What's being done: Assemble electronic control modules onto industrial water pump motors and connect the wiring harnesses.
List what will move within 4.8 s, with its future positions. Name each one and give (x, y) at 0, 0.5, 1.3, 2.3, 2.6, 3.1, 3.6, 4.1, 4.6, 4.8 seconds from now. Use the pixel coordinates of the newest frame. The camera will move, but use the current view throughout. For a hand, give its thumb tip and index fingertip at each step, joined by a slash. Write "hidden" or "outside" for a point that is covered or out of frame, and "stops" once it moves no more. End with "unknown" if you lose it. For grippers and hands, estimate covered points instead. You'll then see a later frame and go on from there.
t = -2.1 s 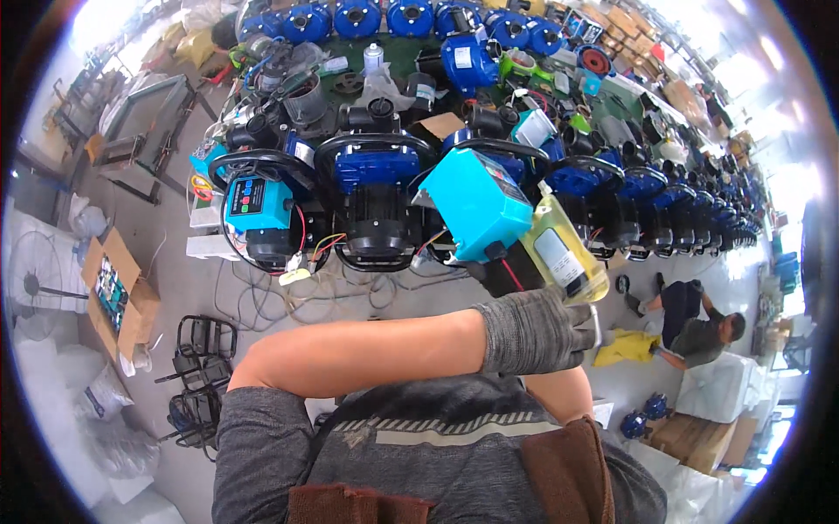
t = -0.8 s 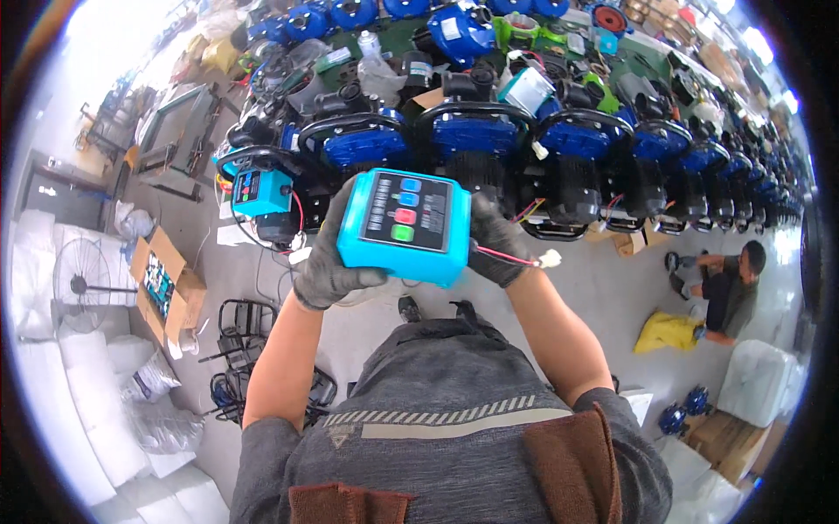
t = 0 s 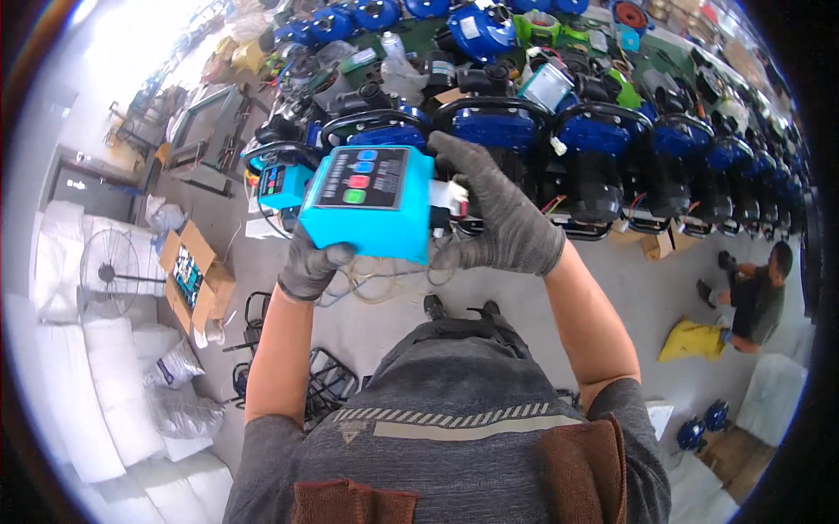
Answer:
teal control module with wires: (370, 203) (494, 213) (444, 208) (405, 155) (405, 157) (394, 161) (395, 166) (388, 168) (386, 171) (381, 174)
left hand: (345, 257)/(340, 178) (308, 242)/(328, 193) (359, 220)/(358, 204) (363, 186)/(368, 178) (362, 186)/(365, 177) (359, 186)/(350, 176) (364, 192)/(365, 188) (371, 196)/(372, 194) (374, 204)/(374, 197) (368, 204)/(371, 202)
right hand: (446, 265)/(448, 145) (505, 258)/(502, 185) (457, 245)/(467, 175) (411, 181)/(417, 124) (415, 185)/(414, 127) (401, 181)/(396, 129) (396, 183)/(393, 132) (391, 184)/(379, 132) (394, 190)/(377, 140) (389, 192)/(374, 143)

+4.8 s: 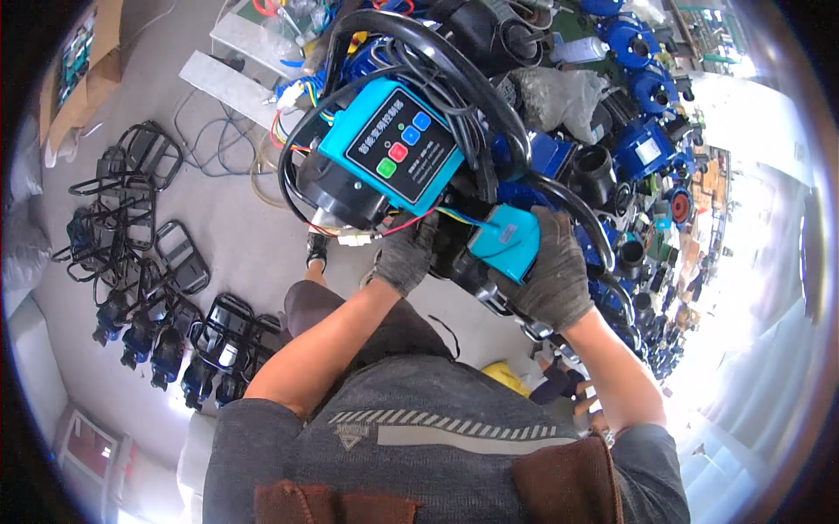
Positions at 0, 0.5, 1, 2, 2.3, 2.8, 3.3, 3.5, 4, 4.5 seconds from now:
teal control module with wires: (506, 241) (526, 254) stops
left hand: (434, 217)/(431, 205) (421, 217)/(420, 182) (419, 210)/(413, 187) (425, 232)/(413, 225) (422, 223)/(414, 216) (432, 212)/(422, 204) (424, 214)/(413, 191) (407, 219)/(410, 181) (413, 189)/(412, 186) (410, 208)/(425, 205)
right hand: (499, 275)/(539, 209) (532, 299)/(590, 254) (459, 315)/(476, 295) (373, 251)/(354, 214) (387, 275)/(400, 249) (394, 260)/(409, 238) (404, 256)/(411, 233) (399, 252)/(411, 231) (399, 258)/(416, 236) (410, 249)/(410, 225)

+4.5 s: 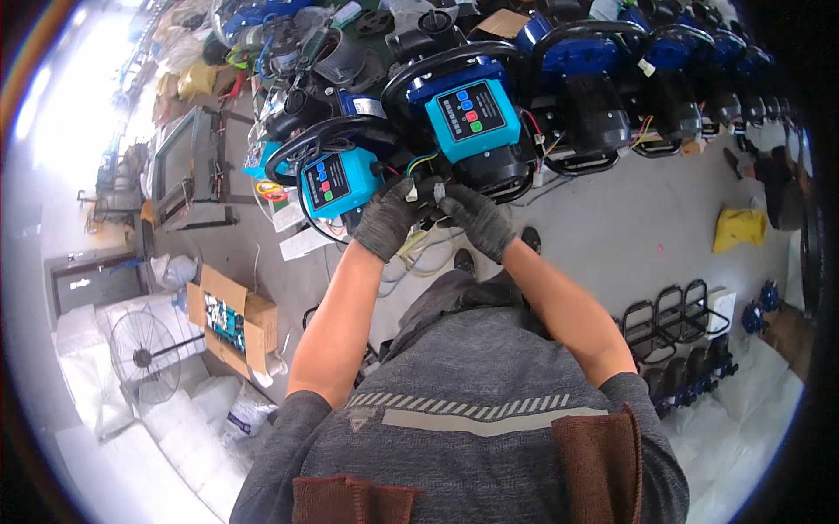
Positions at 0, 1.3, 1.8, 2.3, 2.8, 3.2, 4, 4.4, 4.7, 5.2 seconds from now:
left hand: (415, 186)/(427, 174) (427, 183)/(433, 177) (423, 171)/(429, 167) (421, 168)/(424, 160) (445, 190)/(421, 170) (428, 209)/(401, 186) (529, 217)/(516, 196) (467, 274)/(456, 265) (429, 315)/(424, 310) (418, 307)/(415, 302)
right hand: (442, 204)/(436, 192) (439, 197)/(436, 202) (432, 194)/(432, 194) (429, 202)/(430, 196) (548, 189)/(551, 174) (525, 184)/(523, 161) (501, 232)/(494, 211) (518, 188)/(521, 168) (520, 183)/(517, 166) (518, 184)/(525, 180)

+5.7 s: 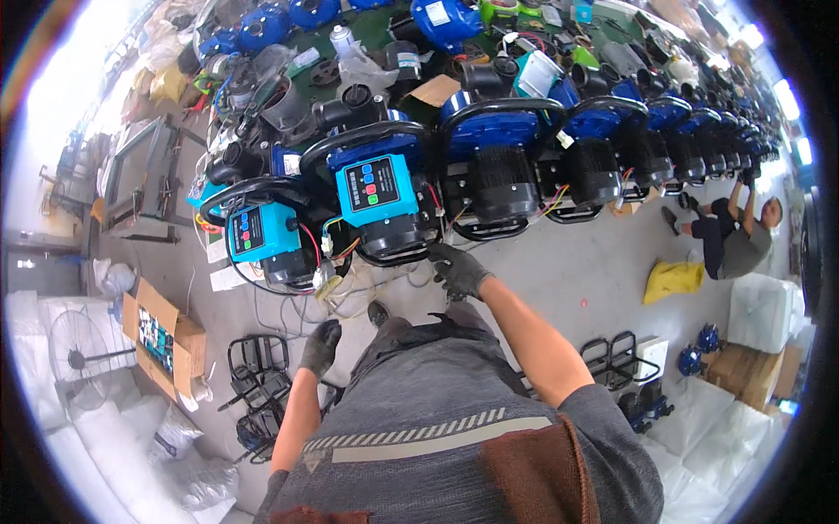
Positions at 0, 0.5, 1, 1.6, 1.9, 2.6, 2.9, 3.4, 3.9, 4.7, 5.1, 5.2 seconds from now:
teal control module with wires: (536, 75) (536, 75) (536, 75) (536, 75) (535, 65) outside (684, 57) (694, 129) (624, 150) (518, 157) (497, 155) (498, 158)
translucent white plastic film: hidden hidden hidden hidden hidden hidden hidden hidden hidden (679, 208) (666, 220) (661, 223)
left hand: (339, 329)/(336, 321) (396, 288)/(395, 276) (433, 250)/(438, 236) (423, 247)/(420, 241) (454, 249)/(441, 235) (468, 227)/(452, 207) (566, 151)/(559, 113) (656, 177)/(601, 109) (613, 200)/(569, 122) (522, 215)/(494, 164) (494, 191)/(487, 173) (495, 193)/(490, 177)
right hand: (435, 265)/(430, 249) (465, 247)/(459, 224) (477, 230)/(468, 209) (543, 70)/(545, 62) (541, 49)/(541, 44) (677, 5)/outside (721, 99)/(724, 84) (696, 172)/(704, 169) (666, 220)/(684, 200) (692, 141)/(635, 175) (697, 130)/(620, 146) (691, 132)/(618, 147)

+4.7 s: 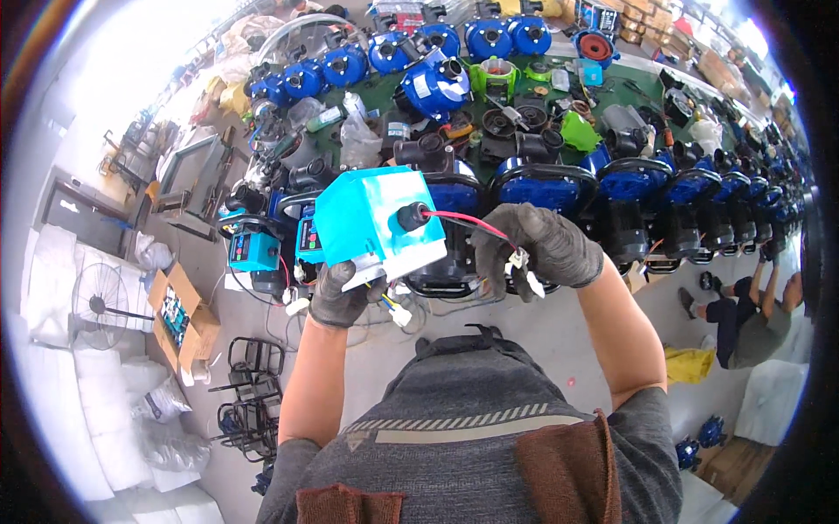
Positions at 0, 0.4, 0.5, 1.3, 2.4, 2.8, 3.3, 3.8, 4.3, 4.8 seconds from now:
teal control module with wires: (378, 225) (384, 223) (385, 225) (445, 215) (443, 218) (445, 217) (442, 220) (427, 223) (416, 225) (411, 226)
translucent white plastic film: (524, 279) (525, 293) (520, 295) hidden hidden hidden hidden hidden hidden hidden
left hand: (343, 268)/(370, 230) (355, 250)/(383, 236) (357, 251)/(386, 240) (434, 256)/(415, 180) (418, 243)/(412, 191) (423, 240)/(419, 192) (417, 235)/(414, 201) (428, 261)/(411, 240) (449, 266)/(426, 248) (454, 269)/(426, 249)
right hand: (535, 201)/(479, 244) (566, 187)/(494, 215) (562, 190)/(494, 216) (461, 240)/(470, 189) (465, 249)/(470, 187) (468, 250)/(475, 189) (472, 244)/(455, 193) (442, 246)/(447, 186) (438, 244)/(430, 189) (442, 245)/(429, 192)

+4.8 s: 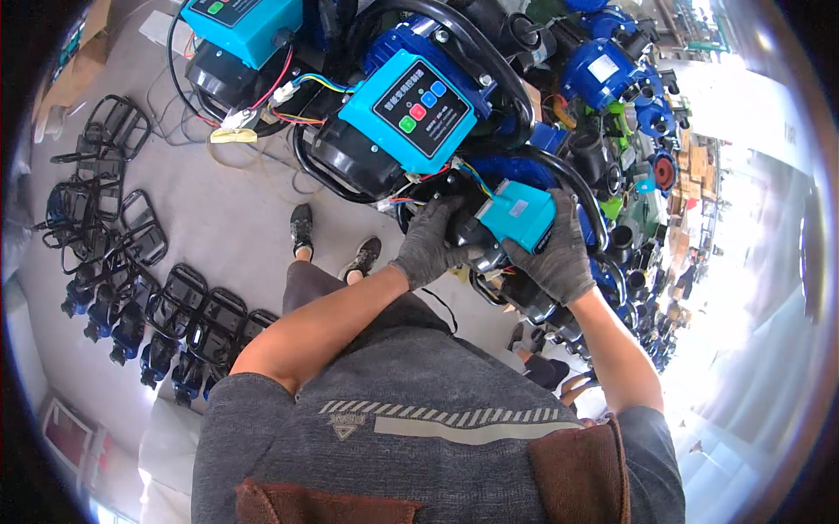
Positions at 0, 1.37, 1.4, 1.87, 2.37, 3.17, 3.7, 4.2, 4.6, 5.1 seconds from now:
teal control module with wires: (518, 215) (514, 211) (518, 217) (536, 233) (519, 222) (519, 203) (519, 223) stops
left hand: (479, 257)/(459, 198) (471, 251)/(451, 184) (469, 249)/(453, 180) (527, 250)/(562, 188) (499, 240)/(552, 199) (535, 230)/(577, 188) (516, 239)/(563, 202) (550, 235)/(568, 206) (399, 199)/(418, 178) (380, 224)/(387, 224)
right hand: (509, 246)/(550, 189) (507, 241)/(550, 182) (513, 243)/(556, 185) (485, 257)/(488, 239) (454, 257)/(481, 232) (456, 238)/(495, 241) (466, 261)/(478, 260) (456, 260)/(465, 254) (462, 275)/(463, 266) (463, 284)/(462, 278)

